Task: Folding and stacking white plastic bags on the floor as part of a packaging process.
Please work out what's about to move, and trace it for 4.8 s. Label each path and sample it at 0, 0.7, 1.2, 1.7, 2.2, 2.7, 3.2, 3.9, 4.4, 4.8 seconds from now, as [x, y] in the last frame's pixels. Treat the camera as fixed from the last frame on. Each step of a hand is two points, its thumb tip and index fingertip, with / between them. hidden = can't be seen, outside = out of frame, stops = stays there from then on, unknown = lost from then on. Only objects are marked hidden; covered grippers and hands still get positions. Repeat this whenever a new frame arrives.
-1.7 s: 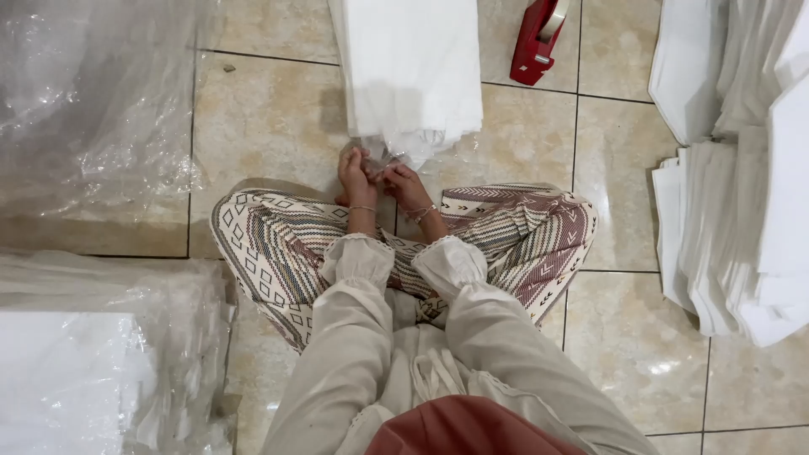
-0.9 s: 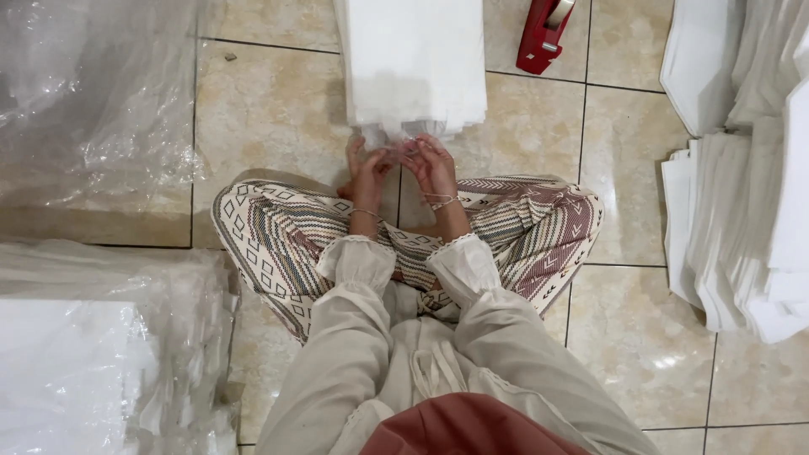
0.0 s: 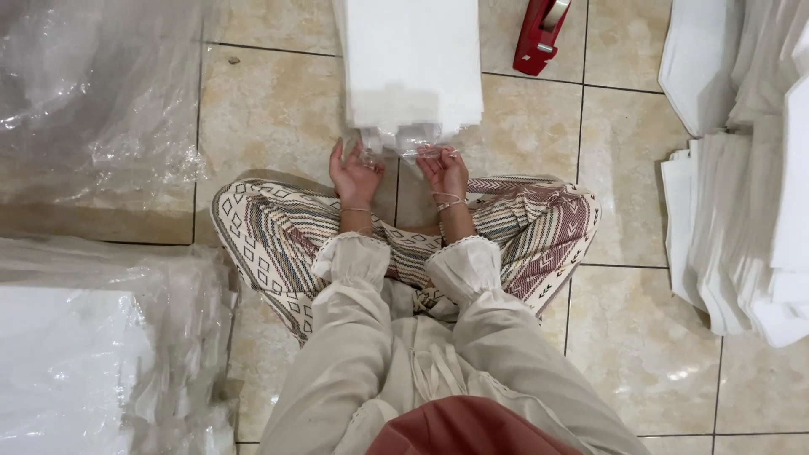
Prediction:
stack of white bags in clear plastic wrap: [412, 63] [409, 66] [412, 66] [412, 67] [411, 60] [408, 65] [406, 63] [414, 33] [421, 36] [424, 38]
left hand: [339, 140]/[359, 141] [361, 144]/[361, 148] [364, 159]/[362, 162] [413, 148]/[424, 139] [417, 148]/[415, 149] [411, 162]/[412, 155] [410, 167]/[408, 161] [409, 98]/[406, 103] [414, 85]/[406, 91] [429, 110]/[430, 139]
right hand: [444, 150]/[444, 149] [446, 145]/[445, 146] [454, 149]/[451, 157] [416, 172]/[420, 161] [414, 155]/[416, 148] [418, 173]/[418, 168] [435, 165]/[432, 149] [485, 122]/[479, 123] [504, 83]/[504, 104] [493, 110]/[496, 125]

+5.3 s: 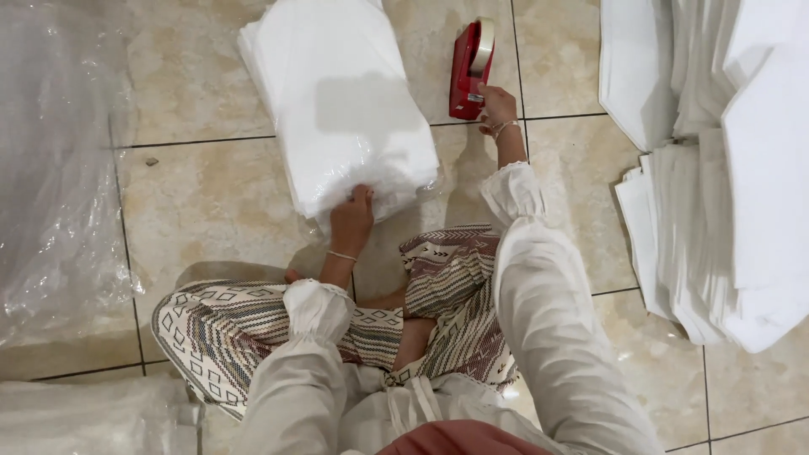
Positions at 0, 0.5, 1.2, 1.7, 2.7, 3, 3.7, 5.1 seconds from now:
left hand: [372, 194]/[366, 196] [368, 193]/[365, 194] [364, 192]/[359, 196] [360, 187]/[357, 191] [353, 185]/[352, 191] [352, 185]/[352, 191] [352, 188]/[352, 192] [357, 197]/[354, 200]
right hand: [478, 83]/[482, 90] [482, 102]/[484, 107] [465, 144]/[461, 143] [427, 191]/[428, 184] [422, 187]/[424, 181] [415, 185]/[428, 178] [410, 174]/[417, 167] [386, 175]/[409, 118]

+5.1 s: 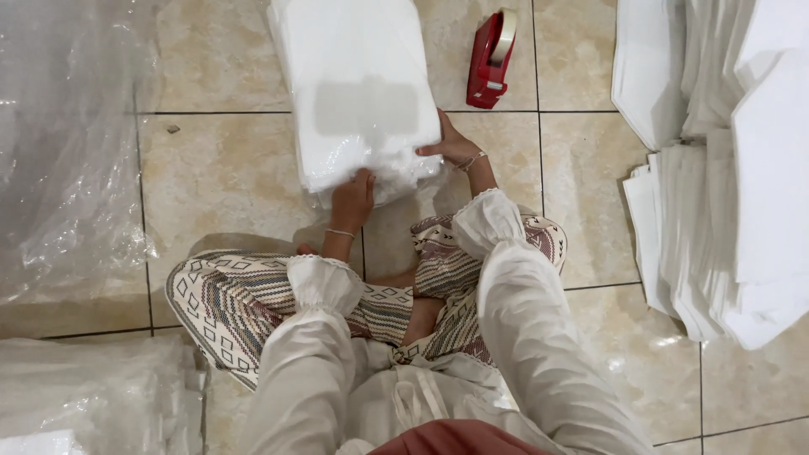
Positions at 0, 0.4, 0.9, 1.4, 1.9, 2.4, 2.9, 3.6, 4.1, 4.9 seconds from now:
stack of white bags in clear plastic wrap: [358, 91] [359, 91] [360, 96] [356, 105] [360, 96] [368, 92] [357, 78] [357, 78] [357, 78] [377, 110]
left hand: [373, 178]/[369, 181] [375, 178]/[370, 182] [380, 187]/[376, 192] [389, 203]/[384, 209] [400, 191]/[394, 196] [460, 156]/[445, 145] [476, 93]/[479, 78] [478, 90]/[478, 86] [467, 112]/[473, 81] [386, 233]/[382, 232]
right hand: [404, 156]/[428, 104] [399, 159]/[429, 109] [419, 153]/[455, 138] [417, 119]/[448, 101] [444, 112]/[468, 98] [515, 117]/[517, 114] [489, 78]/[486, 84] [482, 107]/[479, 110] [494, 138]/[494, 137] [415, 215]/[394, 204]

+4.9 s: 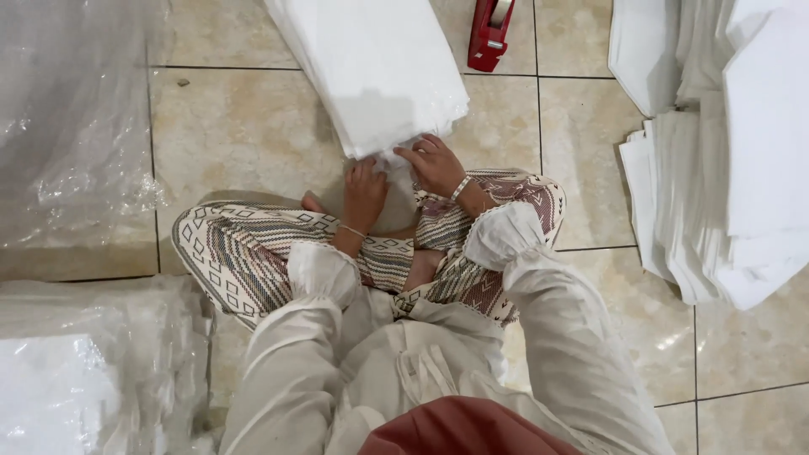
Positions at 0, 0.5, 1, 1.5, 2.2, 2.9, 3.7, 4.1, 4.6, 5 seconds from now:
stack of white bags in clear plastic wrap: [377, 61] [348, 43] [351, 48] [351, 61] [347, 64] [351, 57] [362, 48] [352, 41] stops
left hand: [385, 181]/[382, 177] [339, 149]/[339, 149] [351, 153]/[346, 152] [316, 140]/[327, 155] [336, 169]/[344, 153] [351, 150]/[343, 154] [324, 126]/[322, 135] stops
right hand: [413, 158]/[393, 146] [380, 145]/[387, 113] [369, 90]/[401, 46] [374, 94]/[416, 55] [384, 167]/[381, 162] [381, 136]/[382, 132] [397, 110]/[400, 106] [379, 107]/[385, 89] [333, 137]/[335, 134] [339, 133]/[346, 117]

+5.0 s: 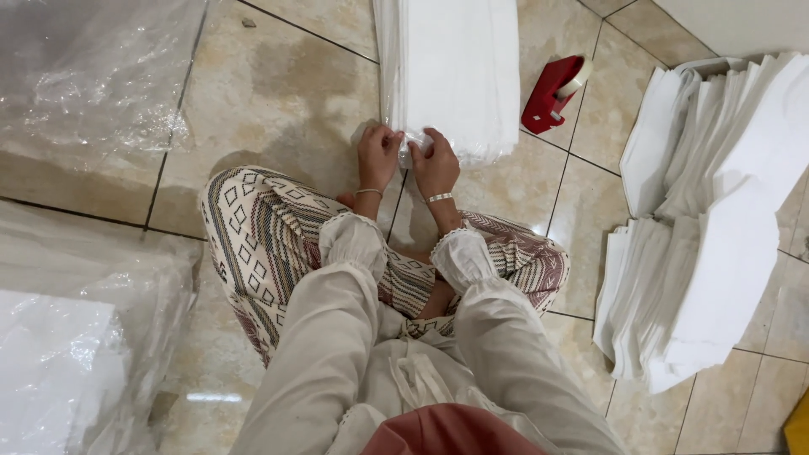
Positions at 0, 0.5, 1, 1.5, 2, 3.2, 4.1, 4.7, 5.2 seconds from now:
stack of white bags in clear plastic wrap: [449, 66] [447, 63] [454, 59] [465, 66] [472, 64] [464, 64] [473, 58] [461, 61] [465, 51]
left hand: [401, 134]/[393, 140] [401, 134]/[392, 141] [400, 134]/[392, 140] [424, 157]/[440, 141] [449, 153]/[443, 152] [443, 144]/[441, 147] [449, 133]/[443, 130] stops
right hand: [413, 145]/[426, 134] [425, 150]/[439, 128] [425, 137]/[434, 118] [491, 178]/[492, 161] [470, 156]/[470, 155] [456, 149]/[456, 147] [478, 142]/[482, 138] [471, 138]/[487, 135] [577, 116]/[575, 120]

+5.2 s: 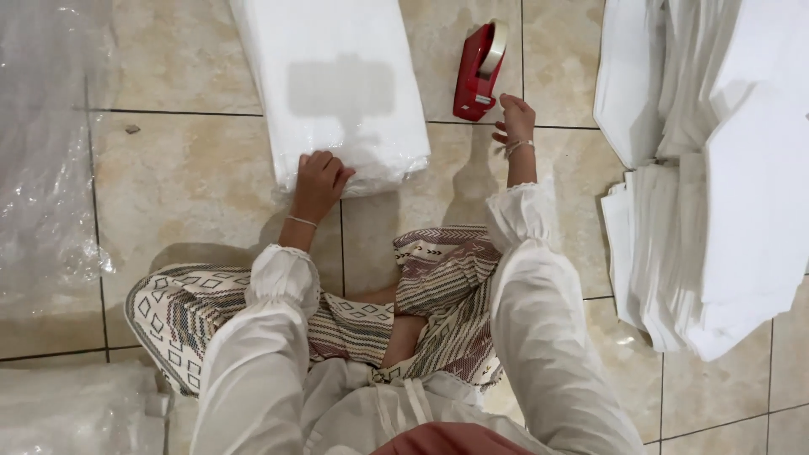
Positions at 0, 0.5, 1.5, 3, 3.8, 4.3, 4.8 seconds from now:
stack of white bags in clear plastic wrap: [334, 86] [336, 85] [328, 85] [315, 84] stops
right hand: [501, 97]/[505, 99] [489, 94]/[487, 98] [453, 156]/[452, 153] [351, 180]/[355, 180] [345, 174]/[374, 159] [359, 183]/[370, 161] [357, 206]/[378, 163]

